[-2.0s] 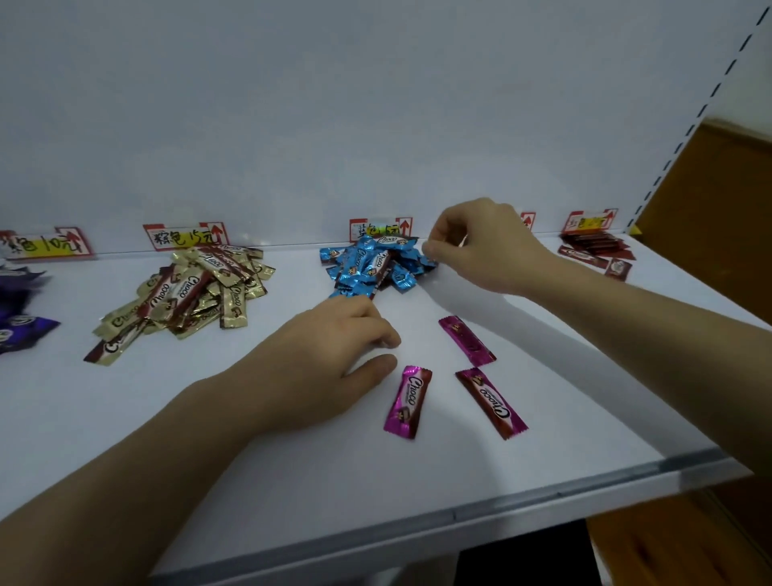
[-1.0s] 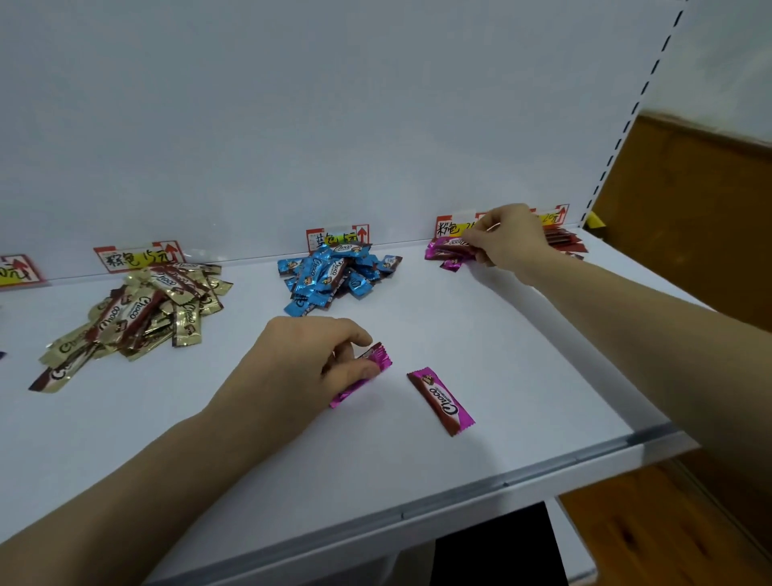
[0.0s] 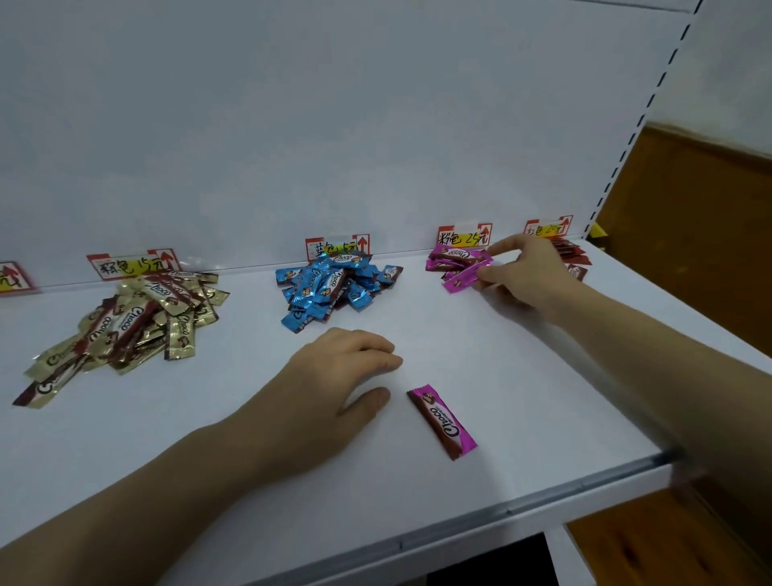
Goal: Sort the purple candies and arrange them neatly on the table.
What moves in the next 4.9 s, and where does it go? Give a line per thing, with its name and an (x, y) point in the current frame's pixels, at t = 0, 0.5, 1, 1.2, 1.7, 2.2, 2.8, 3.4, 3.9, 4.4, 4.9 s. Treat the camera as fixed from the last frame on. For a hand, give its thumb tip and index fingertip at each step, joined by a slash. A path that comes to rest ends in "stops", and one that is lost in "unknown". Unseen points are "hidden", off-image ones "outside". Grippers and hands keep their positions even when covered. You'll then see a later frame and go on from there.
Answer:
pink candy bar: (442, 422) (442, 422) (442, 422) (457, 416) (443, 352) (455, 262) hidden hidden hidden hidden hidden
left hand: (387, 388)/(399, 362) (384, 388)/(401, 362) (409, 389)/(442, 353) (436, 391)/(451, 378) (415, 344)/(415, 355) (415, 358)/(420, 330) (376, 330)/(377, 282) outside outside outside outside
right hand: (474, 276)/(487, 259) (478, 269)/(494, 257) (483, 305)/(478, 297) (479, 314)/(474, 311) (469, 320)/(454, 322) (482, 264)/(476, 258) (431, 276)/(423, 257) (75, 332)/(61, 297) outside outside outside

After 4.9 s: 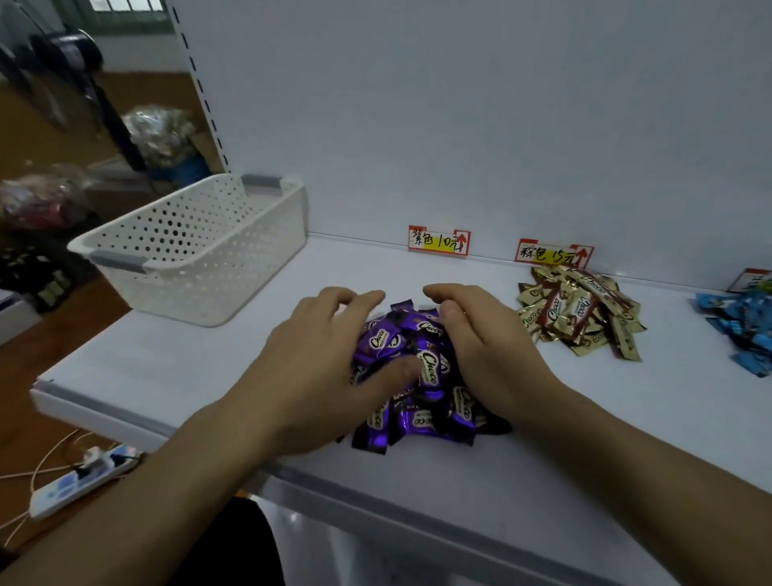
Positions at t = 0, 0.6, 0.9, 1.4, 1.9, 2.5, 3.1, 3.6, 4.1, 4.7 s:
bunch of purple candies: hidden hidden (379, 310) (364, 258) (352, 268) (340, 252) (335, 252) (333, 252) (339, 255) (340, 255)
purple Choco candy: hidden hidden hidden (403, 234) (433, 250) (433, 271) (399, 248) stops
purple Choco candy: hidden hidden hidden hidden hidden (367, 278) (364, 276) (368, 279) (431, 269) (429, 269)
left hand: (415, 360)/(385, 285) (416, 343)/(404, 307) (397, 315)/(391, 309) (381, 243)/(386, 237) (373, 256)/(378, 246) (349, 229)/(352, 218) (341, 228)/(344, 222) (344, 229)/(346, 222) (351, 234)/(353, 226) (352, 235)/(356, 225)
right hand: (448, 297)/(427, 286) (463, 296)/(440, 308) (466, 294)/(444, 308) (471, 258)/(460, 245) (451, 241)/(448, 240) (439, 270)/(437, 271) (409, 247)/(405, 253) (368, 279)/(369, 265) (434, 261)/(431, 256) (432, 266)/(431, 268)

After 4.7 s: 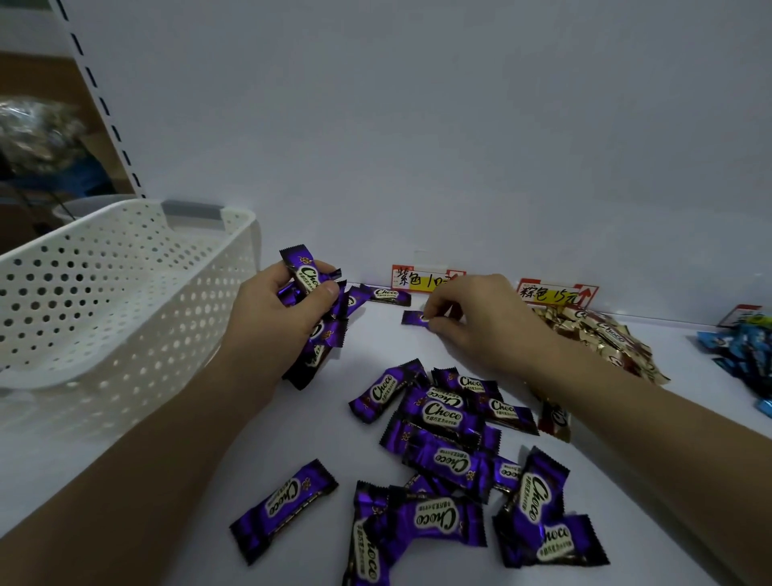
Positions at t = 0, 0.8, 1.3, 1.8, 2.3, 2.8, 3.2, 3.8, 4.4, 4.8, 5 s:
bunch of purple candies: (316, 314) (318, 316) (337, 314) (332, 319) (343, 326) (345, 329) (347, 330) (348, 332) (298, 316) stops
purple Choco candy: (386, 295) (386, 295) (386, 295) (386, 295) (386, 295) (386, 295) (386, 295) (386, 295) (369, 292) (363, 295) (336, 294)
purple Choco candy: (422, 319) (429, 299) (433, 300) (438, 301) (438, 301) (438, 301) (438, 301) (438, 301) hidden hidden hidden
purple Choco candy: hidden (357, 301) (383, 303) (479, 293) (468, 324) (489, 304) (479, 307) (492, 308) stops
left hand: (331, 286)/(335, 273) (334, 289)/(338, 274) (354, 290)/(362, 272) (349, 292)/(356, 277) (361, 299)/(368, 283) (364, 302)/(372, 286) (366, 303)/(374, 288) (368, 304)/(377, 287) (312, 283)/(316, 275) (313, 287)/(316, 279) (307, 290)/(313, 282)
right hand: (427, 316)/(425, 317) (439, 299)/(428, 308) (403, 274)/(388, 278) (484, 295)/(460, 284) (486, 302)/(468, 298) (491, 308)/(487, 304) (497, 301)/(489, 306) (543, 323)/(538, 317) (411, 315)/(394, 316) (397, 291)/(390, 295) (365, 289)/(364, 291)

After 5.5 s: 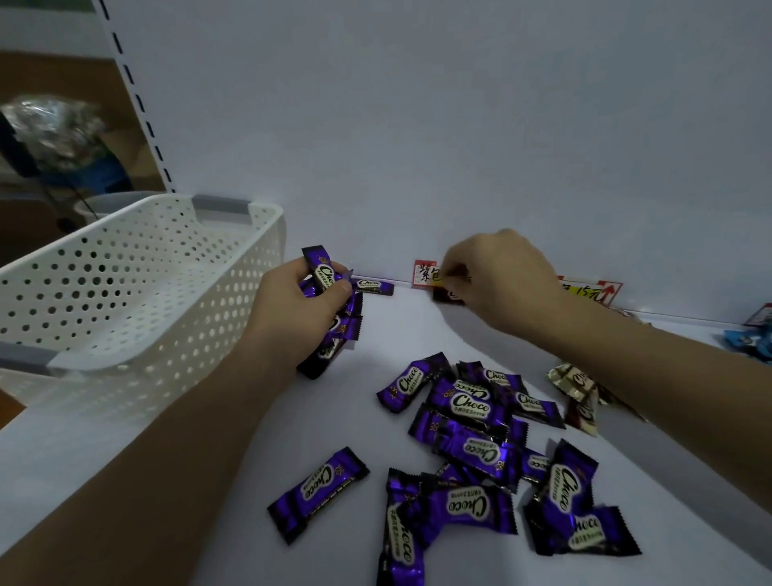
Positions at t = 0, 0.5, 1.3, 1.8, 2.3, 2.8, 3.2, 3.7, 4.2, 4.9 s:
bunch of purple candies: (330, 312) (337, 310) (343, 311) (347, 314) (367, 343) (323, 333) (350, 357) (341, 373) (341, 384) (342, 378)
purple Choco candy: (449, 295) (416, 290) stops
purple Choco candy: hidden hidden (493, 304) (453, 295) hidden hidden hidden hidden hidden (476, 297)
purple Choco candy: hidden hidden hidden hidden (390, 292) (427, 309) (416, 323) (411, 328) (406, 325) (355, 301)
left hand: (342, 283)/(348, 277) (350, 278)/(357, 267) (359, 279)/(366, 266) (366, 281)/(372, 268) (409, 320)/(418, 308) (351, 303)/(352, 301) (369, 334)/(374, 320) (377, 388)/(382, 362) (371, 398)/(381, 358) (363, 392)/(359, 351)
right hand: (447, 276)/(442, 277) (425, 290)/(414, 289) (491, 304)/(480, 301) (458, 294)/(449, 292) (389, 292)/(378, 268) (439, 316)/(429, 309) (429, 318)/(425, 307) (419, 301)/(419, 309) (414, 309)/(387, 318) (366, 301)/(360, 300)

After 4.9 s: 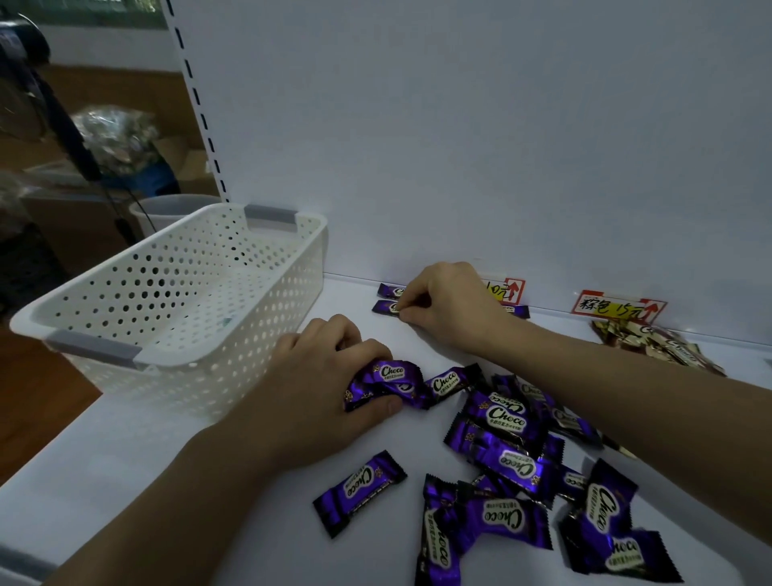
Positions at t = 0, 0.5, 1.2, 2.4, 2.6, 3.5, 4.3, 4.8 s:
bunch of purple candies: (380, 383) (383, 373) (385, 368) (383, 354) (382, 354) (375, 352) (377, 350) (370, 344)
purple Choco candy: hidden (393, 368) (459, 329) (442, 315) (437, 313) (447, 315) stops
purple Choco candy: hidden hidden (401, 362) (403, 346) (408, 347) (508, 345) (494, 323) hidden
left hand: (401, 398)/(396, 358) (401, 383)/(384, 371) (400, 374)/(382, 359) (396, 359)/(380, 356) (400, 362)/(388, 352) (394, 375)/(393, 343) (410, 375)/(394, 335) (407, 366)/(396, 334)
right hand: (402, 309)/(396, 308) (405, 300)/(393, 303) (474, 311)/(471, 320) (457, 307)/(455, 317) (452, 303)/(450, 311) (514, 329)/(520, 336) (506, 317)/(498, 315) (435, 323)/(428, 314)

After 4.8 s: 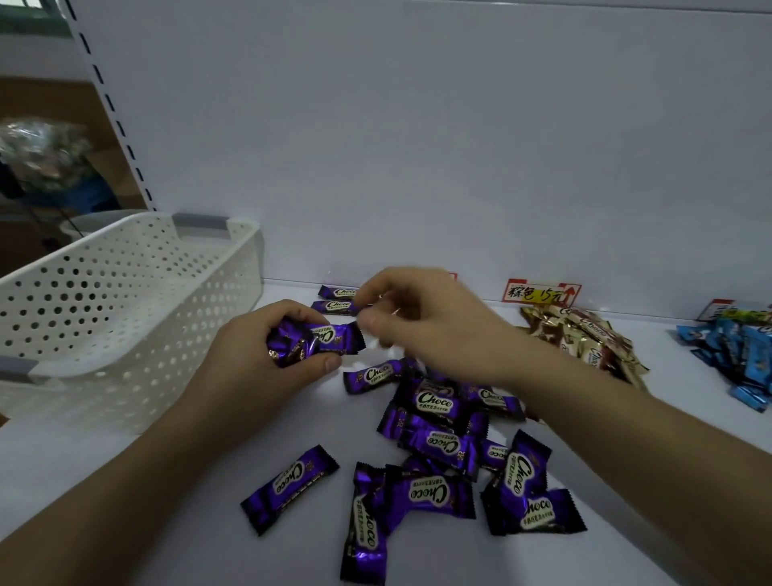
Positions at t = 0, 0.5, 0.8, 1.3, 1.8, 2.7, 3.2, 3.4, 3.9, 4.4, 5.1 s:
bunch of purple candies: (302, 342) (269, 316) (267, 317) (259, 315) (260, 314) (275, 329) (285, 347) (282, 354) (286, 349) (301, 350) (307, 363)
purple Choco candy: (334, 337) (359, 325) (354, 314) (339, 324) (322, 331) (325, 327) stops
purple Choco candy: hidden (298, 306) (292, 311) (283, 307) (283, 304) (306, 318) (409, 317) (391, 344) (386, 331) stops
purple Choco candy: hidden hidden hidden hidden hidden hidden hidden hidden (312, 317) (330, 339) (417, 319)
left hand: (340, 361)/(327, 330) (288, 310)/(288, 317) (285, 312)/(285, 320) (275, 310)/(279, 323) (276, 308)/(276, 326) (304, 324)/(309, 329) (293, 302)/(288, 338) (278, 340)/(291, 348) (310, 317)/(315, 324) (331, 339)/(335, 349) (348, 367)/(333, 361)
right hand: (360, 316)/(355, 308) (381, 331)/(383, 313) (365, 322)/(367, 307) (351, 328)/(357, 317) (347, 333)/(347, 337) (328, 306)/(323, 297) (411, 318)/(407, 307) (392, 339)/(401, 330) (404, 326)/(396, 331) (400, 299)/(391, 299) (419, 326)/(417, 306)

